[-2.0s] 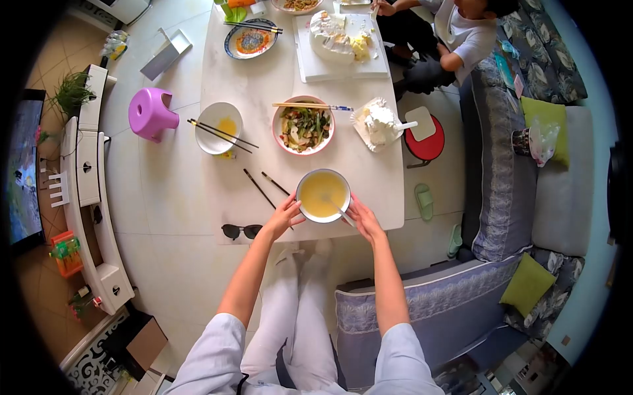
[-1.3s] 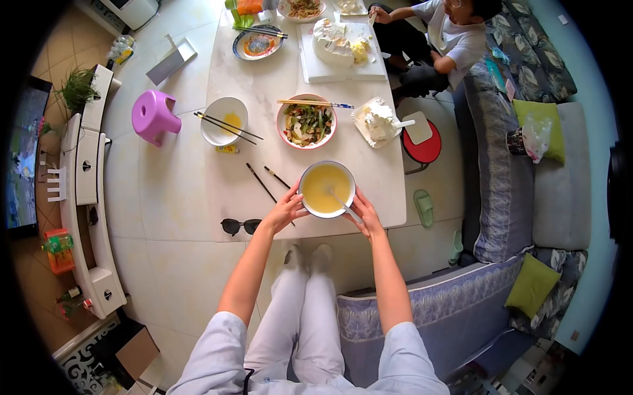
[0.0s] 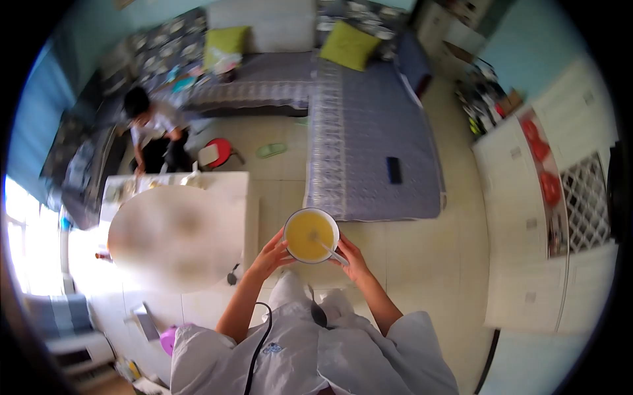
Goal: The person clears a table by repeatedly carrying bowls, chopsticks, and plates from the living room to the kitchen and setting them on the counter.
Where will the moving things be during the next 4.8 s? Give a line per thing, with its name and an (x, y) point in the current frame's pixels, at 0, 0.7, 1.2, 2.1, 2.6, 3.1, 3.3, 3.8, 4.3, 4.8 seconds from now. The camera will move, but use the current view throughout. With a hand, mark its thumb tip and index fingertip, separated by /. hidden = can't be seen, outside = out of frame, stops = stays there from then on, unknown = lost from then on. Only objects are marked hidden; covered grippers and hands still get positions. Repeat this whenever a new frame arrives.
bowl of yellow soup with spoon: (311, 235) (496, 228) (524, 170) (484, 59) (451, 21) outside outside outside outside outside
left hand: (285, 242)/(286, 229) (488, 220)/(482, 216) (519, 162)/(514, 162) (480, 55)/(477, 56) (448, 18)/(445, 20) outside outside outside outside outside
right hand: (341, 240)/(335, 231) (509, 240)/(503, 234) (534, 180)/(530, 178) (493, 62)/(488, 63) (458, 23)/(455, 24) outside outside outside outside outside

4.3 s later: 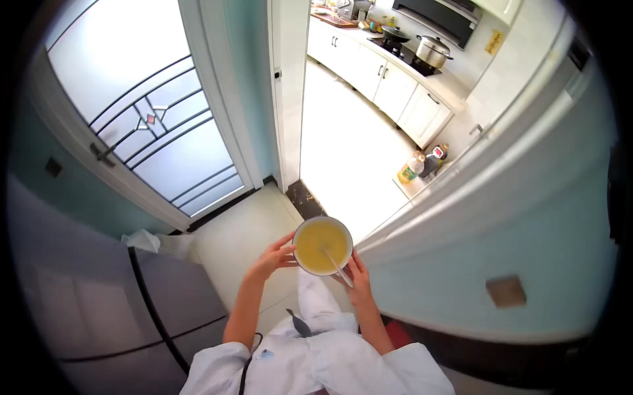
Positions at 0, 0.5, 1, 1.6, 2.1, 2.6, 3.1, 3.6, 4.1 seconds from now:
bowl of yellow soup with spoon: (322, 246) (343, 111) (362, 62) (337, 25) (316, 10) (304, 3) (308, 3) (314, 6) (315, 6)
left hand: (294, 246)/(297, 233) (324, 104)/(325, 106) (351, 55)/(350, 59) (329, 23)/(328, 26) (310, 8)/(309, 11) (298, 1)/(298, 3) (303, 1)/(304, 2) (309, 5)/(311, 7) (309, 4)/(310, 7)
right hand: (350, 260)/(348, 250) (362, 116)/(361, 117) (376, 63)/(374, 65) (347, 22)/(346, 25) (324, 9)/(323, 10) (310, 3)/(310, 4) (313, 4)/(313, 5) (317, 4)/(318, 6) (318, 4)/(318, 7)

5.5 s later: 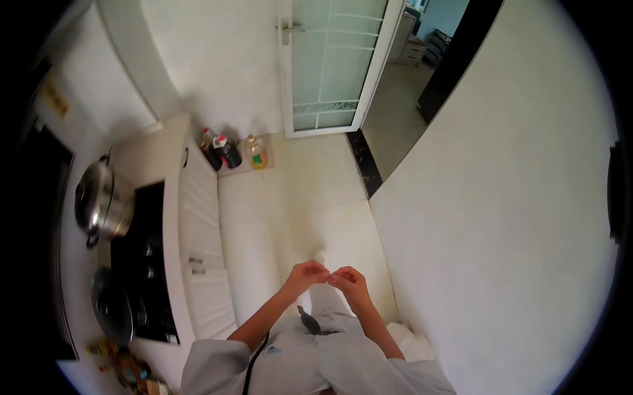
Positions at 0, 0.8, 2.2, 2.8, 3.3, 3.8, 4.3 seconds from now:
left hand: (326, 274)/(326, 273) (389, 59)/(393, 62) (433, 20)/(433, 21) (461, 30)/(461, 30) (481, 43)/(481, 44) (500, 55)/(500, 56) (517, 70)/(517, 71)
right hand: (334, 277)/(336, 275) (417, 69)/(416, 69) (446, 26)/(446, 26) (470, 36)/(470, 36) (488, 49)/(488, 49) (505, 61)/(505, 61) (521, 75)/(520, 75)

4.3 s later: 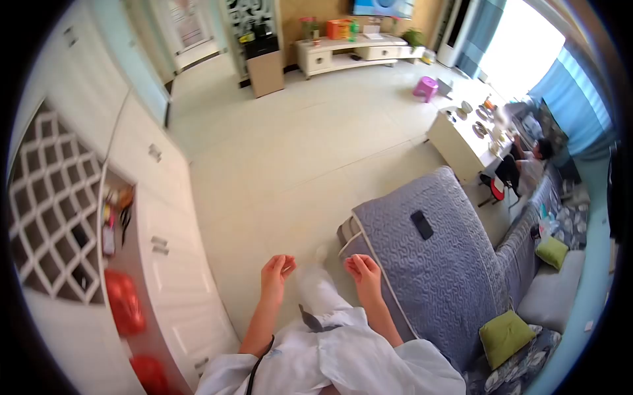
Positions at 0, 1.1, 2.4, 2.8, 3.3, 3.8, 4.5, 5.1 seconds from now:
left hand: (283, 258)/(288, 259) (415, 51)/(416, 52) (479, 65)/(479, 66) (485, 68)/(485, 68) (486, 69)/(486, 69) (487, 70)/(486, 70) (482, 73)/(482, 73) (476, 89)/(476, 90)
right hand: (357, 259)/(354, 259) (433, 62)/(432, 62) (478, 70)/(477, 70) (481, 68)/(480, 68) (480, 69)/(480, 69) (480, 69)/(480, 69) (478, 72)/(478, 73) (474, 89)/(474, 89)

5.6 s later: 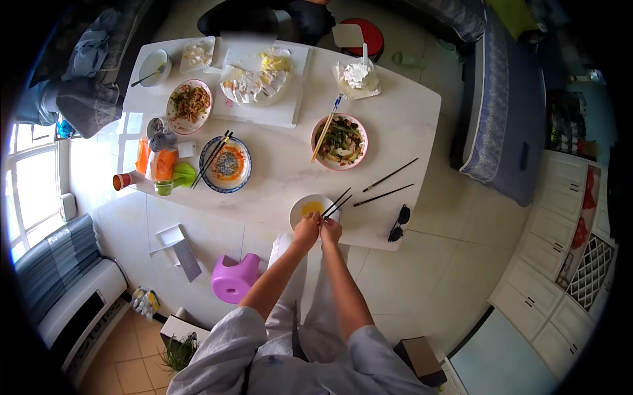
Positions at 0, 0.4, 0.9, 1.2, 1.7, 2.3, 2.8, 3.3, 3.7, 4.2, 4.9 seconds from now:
pair of black chopsticks: (329, 210) (343, 216) (381, 182) (382, 177) (389, 189) (326, 171) (313, 140) (292, 149) (283, 170) (224, 191) (185, 185)
single black chopstick: (384, 195) (384, 195) (384, 195) (391, 190) (403, 187) hidden hidden hidden hidden hidden hidden
pair of wooden chopsticks with blue ends: (326, 128) (326, 128) (326, 128) (326, 128) (326, 128) (326, 128) (330, 123) (328, 128) (303, 169) (232, 180) (202, 177)
left hand: (316, 225)/(318, 214) (337, 225)/(335, 218) (382, 187)/(379, 185) (385, 184)/(380, 181) (389, 193)/(384, 194) (328, 181)/(326, 188) (319, 144)/(324, 145) (302, 147)/(309, 150) (298, 173)/(301, 178) (227, 200)/(227, 205) (190, 189)/(192, 194)
right hand: (320, 215)/(321, 218) (337, 219)/(333, 222) (391, 199)/(388, 199) (382, 191)/(380, 197) (395, 195)/(392, 196) (327, 173)/(327, 175) (337, 107)/(331, 102) (350, 114)/(348, 116) (307, 190)/(306, 197) (234, 221)/(233, 220) (217, 159)/(217, 157)

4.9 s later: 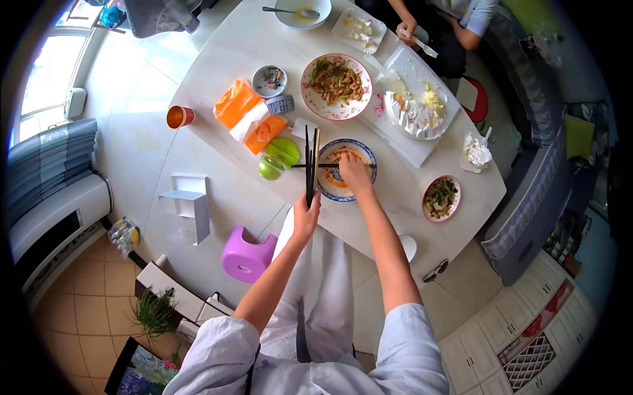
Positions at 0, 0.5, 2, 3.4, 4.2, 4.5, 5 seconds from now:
pair of black chopsticks: (310, 183) (319, 190) (321, 186) (339, 195) (337, 209) (345, 208) (345, 198)
pair of wooden chopsticks with blue ends: (316, 173) (324, 184) (319, 179) (333, 189) (336, 204) (344, 204) (345, 196)
pair of dark chopsticks with gold bands: (331, 165) (358, 198) (322, 190) (340, 197) (340, 209) (346, 208) (346, 198)
left hand: (319, 193)/(319, 199) (331, 199)/(332, 204) (329, 191)/(327, 202) (350, 202)/(348, 211) (350, 213)/(350, 223) (357, 195)/(348, 204) (355, 185)/(345, 193)
right hand: (348, 165)/(347, 163) (355, 203)/(357, 202) (324, 218)/(324, 222) (328, 231)/(321, 238) (332, 227)/(328, 235) (345, 212)/(340, 220) (345, 194)/(342, 201)

